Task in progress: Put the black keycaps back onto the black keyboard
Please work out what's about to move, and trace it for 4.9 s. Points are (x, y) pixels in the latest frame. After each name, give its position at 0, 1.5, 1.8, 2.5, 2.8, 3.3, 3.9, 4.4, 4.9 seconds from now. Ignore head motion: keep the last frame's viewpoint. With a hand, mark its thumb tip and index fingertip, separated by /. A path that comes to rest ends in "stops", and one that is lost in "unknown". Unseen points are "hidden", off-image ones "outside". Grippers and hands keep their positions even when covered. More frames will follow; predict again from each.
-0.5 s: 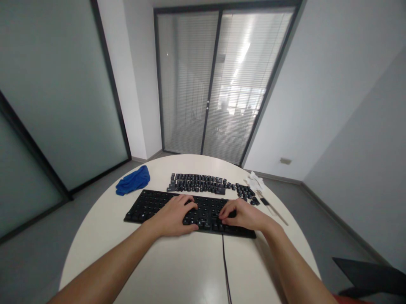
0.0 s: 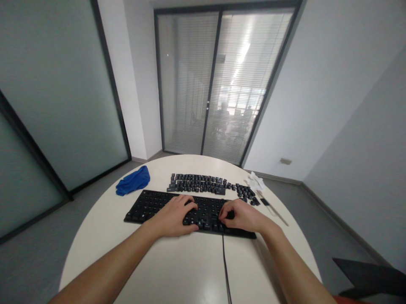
black keycap: hidden (249, 196) (245, 199) (233, 202) (229, 217) (228, 222) (227, 225) stops
left hand: (196, 228)/(198, 211) (192, 226)/(196, 210) (192, 226)/(195, 210) (189, 225)/(192, 209) (189, 225)/(192, 209) (189, 225)/(192, 209) (189, 225)/(193, 210) (192, 225)/(193, 209) (210, 231)/(209, 211)
right hand: (226, 222)/(222, 224) (249, 191)/(247, 191) (247, 201)/(244, 198) (235, 205)/(233, 203) (231, 219)/(228, 218) (232, 226)/(228, 222) (231, 231)/(228, 226) stops

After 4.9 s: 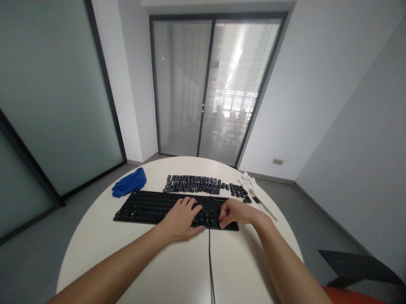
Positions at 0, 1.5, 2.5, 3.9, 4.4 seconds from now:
black keycap: hidden (233, 207) (229, 221) hidden hidden
left hand: (204, 228)/(203, 210) (215, 223)/(214, 207) stops
right hand: (223, 229)/(222, 222) (234, 211)/(232, 208) (232, 226)/(229, 219) (248, 198)/(247, 196) (241, 202)/(240, 200)

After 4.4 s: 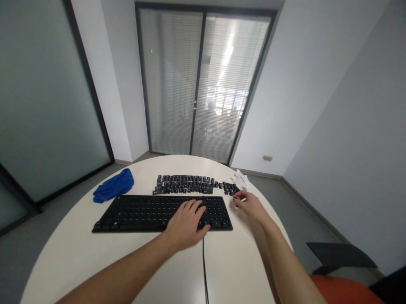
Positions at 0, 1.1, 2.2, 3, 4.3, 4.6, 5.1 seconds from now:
long black keycap: (235, 198) (229, 215) (229, 216) (228, 216) (227, 215) (228, 217) (227, 218)
right hand: (234, 201)/(233, 199) (227, 217)/(230, 217) (227, 216)/(227, 217) (227, 216)/(226, 216) (227, 219)/(226, 213) (228, 220)/(230, 214) (228, 221)/(229, 217)

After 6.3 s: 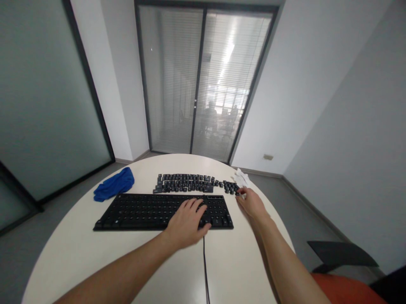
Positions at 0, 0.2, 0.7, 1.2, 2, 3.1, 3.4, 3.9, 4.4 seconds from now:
black keycap: (237, 193) (237, 194) (237, 194) (221, 209) (221, 208) (221, 213) stops
right hand: (239, 197)/(238, 193) (239, 196)/(239, 195) (238, 195)/(238, 195) (221, 210)/(220, 212) (222, 210)/(219, 209) (222, 214)/(220, 215) (224, 214)/(219, 200) (223, 213)/(221, 196) (223, 214)/(222, 194)

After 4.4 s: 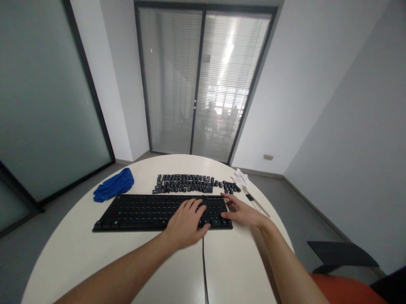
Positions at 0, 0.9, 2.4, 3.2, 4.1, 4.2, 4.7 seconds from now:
black keycap: hidden (233, 194) (217, 214) (217, 214) hidden hidden hidden
right hand: (223, 214)/(221, 194) (233, 198)/(232, 193) (219, 216)/(216, 214) (218, 214)/(213, 196) (222, 201)/(220, 190) (226, 198)/(223, 188) (228, 199)/(225, 190)

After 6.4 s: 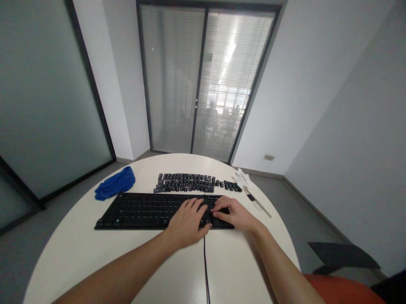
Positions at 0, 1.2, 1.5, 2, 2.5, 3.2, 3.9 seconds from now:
right hand: (213, 215)/(211, 213) (212, 217)/(211, 216) (213, 216)/(212, 212) (214, 212)/(211, 196) (214, 213)/(212, 195) (214, 214)/(212, 196) (233, 197)/(235, 183)

